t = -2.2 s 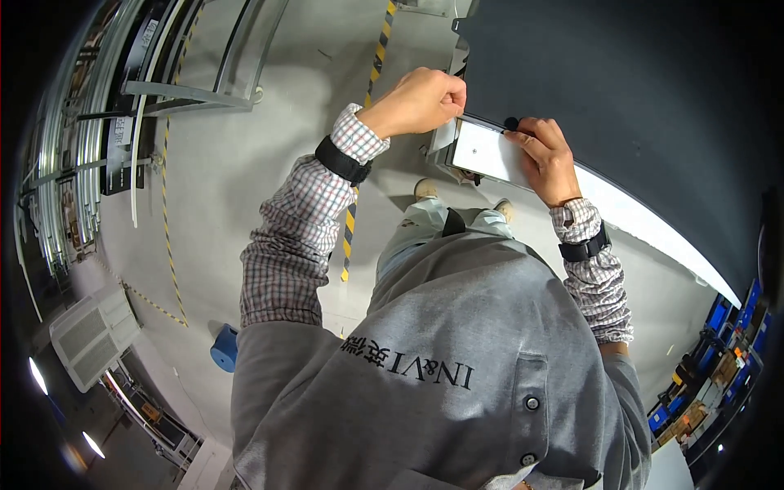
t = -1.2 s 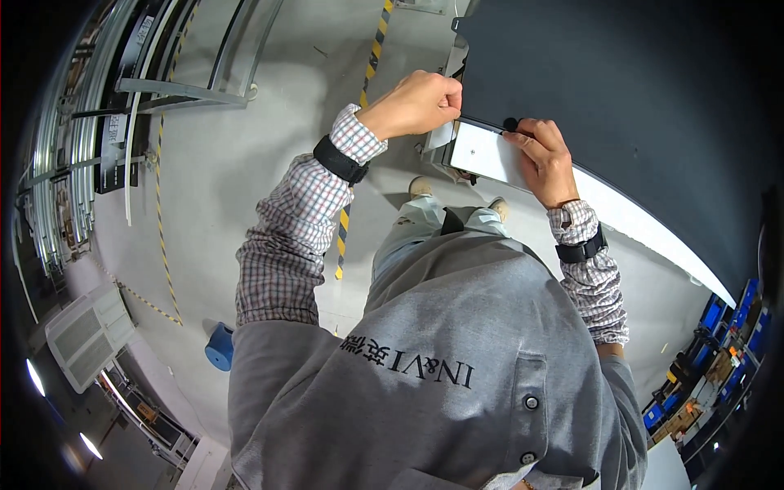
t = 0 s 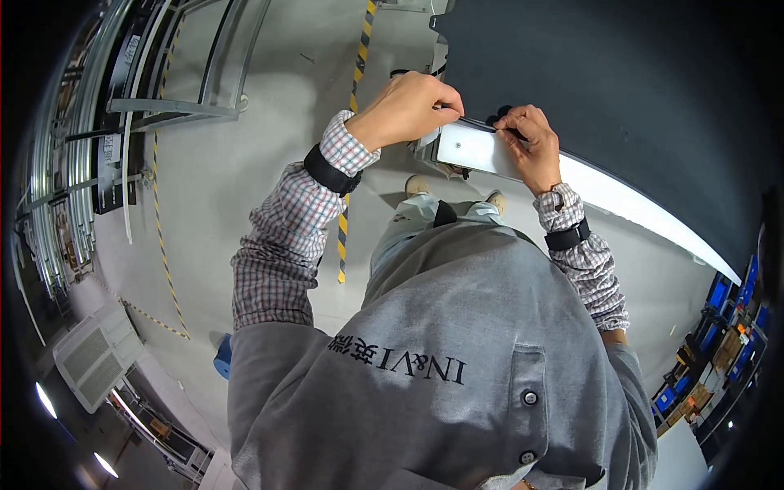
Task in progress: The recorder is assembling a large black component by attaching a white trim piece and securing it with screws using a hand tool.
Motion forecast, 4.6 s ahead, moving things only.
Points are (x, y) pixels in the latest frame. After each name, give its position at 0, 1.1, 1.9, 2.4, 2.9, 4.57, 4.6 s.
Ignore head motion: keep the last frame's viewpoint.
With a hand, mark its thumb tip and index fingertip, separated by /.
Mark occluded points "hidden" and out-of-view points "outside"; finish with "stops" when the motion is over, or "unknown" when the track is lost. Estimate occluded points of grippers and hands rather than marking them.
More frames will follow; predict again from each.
left hand: (453, 115)/(454, 113) (451, 108)/(451, 108) (447, 106)/(439, 106) (448, 108)/(437, 106) (451, 108)/(436, 112) (440, 134)/(423, 134) (440, 133)/(422, 133)
right hand: (503, 133)/(499, 124) (503, 125)/(507, 119) (504, 123)/(508, 119) (504, 122)/(507, 118) (505, 123)/(509, 116) (460, 163)/(465, 158) (458, 165)/(463, 161)

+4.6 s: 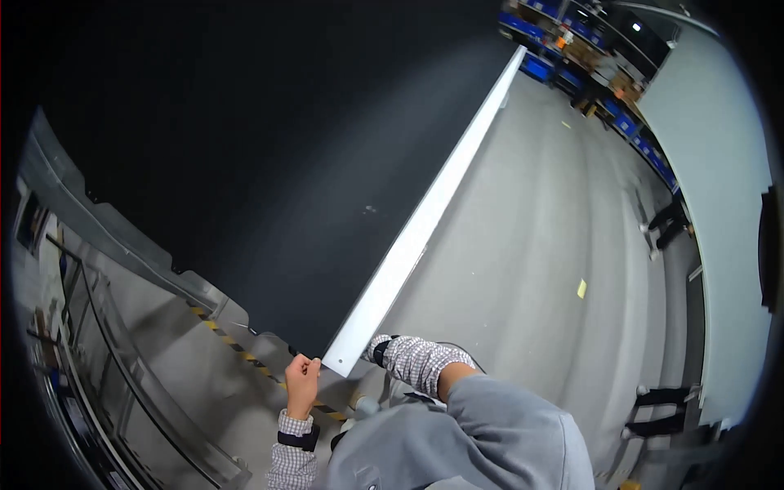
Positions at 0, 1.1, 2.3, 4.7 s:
left hand: (316, 363)/(312, 374) (320, 345)/(323, 350) (323, 348)/(327, 350) (332, 340)/(325, 336)
right hand: (355, 346)/(354, 339) (347, 353)/(359, 374) (337, 343)/(346, 362) (418, 316)/(422, 315)

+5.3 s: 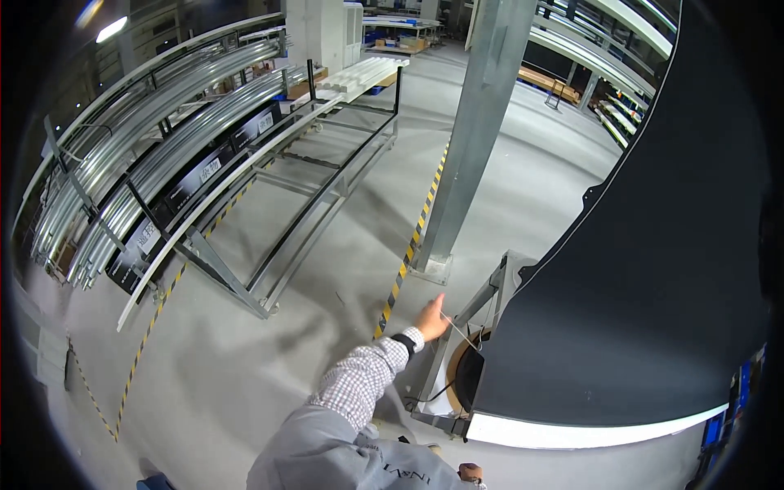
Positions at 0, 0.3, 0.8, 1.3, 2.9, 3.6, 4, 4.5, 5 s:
small black hand tool: hidden hidden hidden hidden (698, 404) (714, 401) (720, 403) hidden hidden
thin white cord: (462, 334) (411, 327) hidden hidden hidden hidden hidden hidden hidden
left hand: (452, 318)/(446, 293) (380, 291)/(382, 279) (537, 428)/(541, 424) (592, 409)/(591, 405) (696, 407)/(696, 405) (713, 404)/(714, 402) (719, 405)/(720, 403) stops
right hand: (463, 467)/(461, 469) (453, 484)/(451, 485) outside outside (650, 481)/(646, 482) (681, 467)/(679, 467) (721, 415)/(721, 413) (721, 403)/(722, 402) (721, 402)/(722, 401)

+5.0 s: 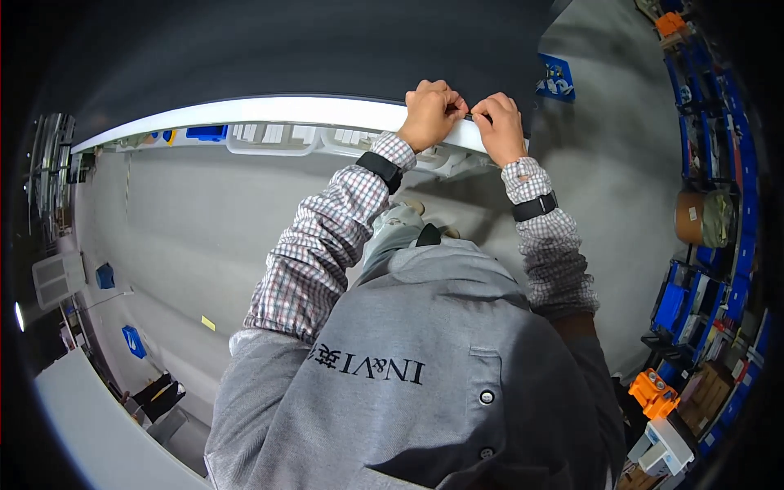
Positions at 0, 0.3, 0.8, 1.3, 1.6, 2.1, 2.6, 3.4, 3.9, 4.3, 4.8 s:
orange pendant control: (669, 24) (669, 24) (669, 24) (669, 24) (669, 24) (669, 24) (669, 24) (669, 24) (669, 24) (669, 24) (648, 18)
left hand: (461, 114)/(462, 113) (461, 112)/(465, 109) (471, 117)/(471, 113) (481, 119)/(482, 115) (492, 121)/(492, 120) (496, 124)/(497, 121) (496, 122)/(495, 117) (486, 120)/(485, 117) (490, 140)/(477, 131) (486, 142)/(477, 129) (532, 181)/(523, 176)
right hand: (477, 116)/(477, 114) (490, 119)/(487, 111) (489, 117)/(487, 112) (528, 140)/(526, 133) (517, 134)/(518, 125) (522, 126)/(524, 122) (521, 128)/(522, 124) (506, 125)/(511, 131) (520, 141)/(520, 142) (625, 88)/(629, 88) (648, 6)/outside

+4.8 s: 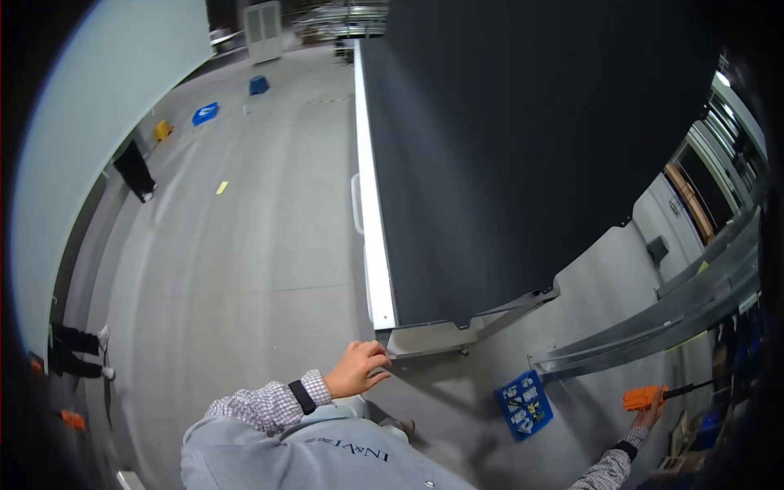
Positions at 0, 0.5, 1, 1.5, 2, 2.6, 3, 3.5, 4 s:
orange pendant control: (643, 398) (597, 368) (595, 351) (636, 353) (640, 350) (628, 333) (625, 332) (606, 346) (598, 351)
left hand: (386, 375)/(386, 364) (369, 411)/(366, 406) (418, 409)/(414, 407) (468, 430)/(462, 428) (426, 432)/(420, 431) (431, 431)/(425, 430) (421, 431)/(414, 429) (418, 419)/(413, 414) (433, 408)/(427, 404)
right hand: (659, 391)/(660, 385) (600, 369)/(608, 357) (578, 349)/(597, 333) (616, 357)/(626, 346) (624, 354)/(633, 343) (615, 337)/(626, 316) (616, 337)/(625, 317) (606, 353)/(617, 336) (603, 359)/(615, 343)

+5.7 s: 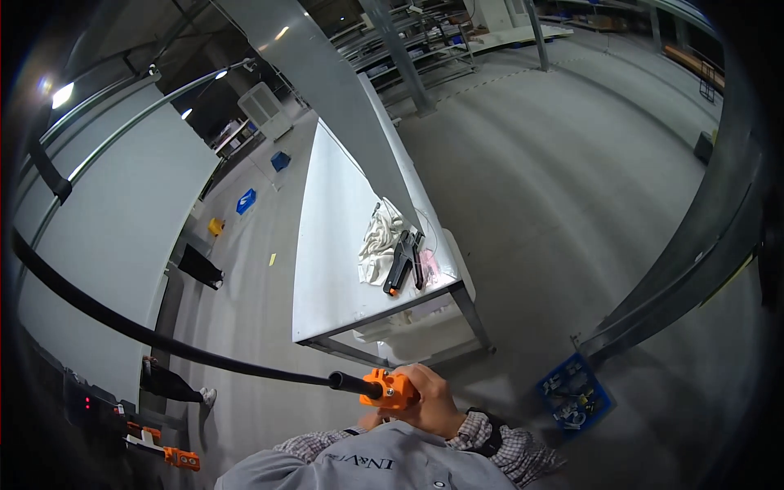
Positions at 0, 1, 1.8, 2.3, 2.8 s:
orange pendant control: (390, 388) (407, 449) (462, 408) hidden hidden
left hand: (384, 430)/(382, 426) (465, 424)/(461, 421) (443, 365)/(465, 344) (438, 411)/(435, 404) (517, 294)/(519, 297)
right hand: (379, 411)/(394, 374) (523, 340)/(522, 335) (565, 229)/(571, 231) (483, 182)/(486, 181) (540, 169)/(543, 170)

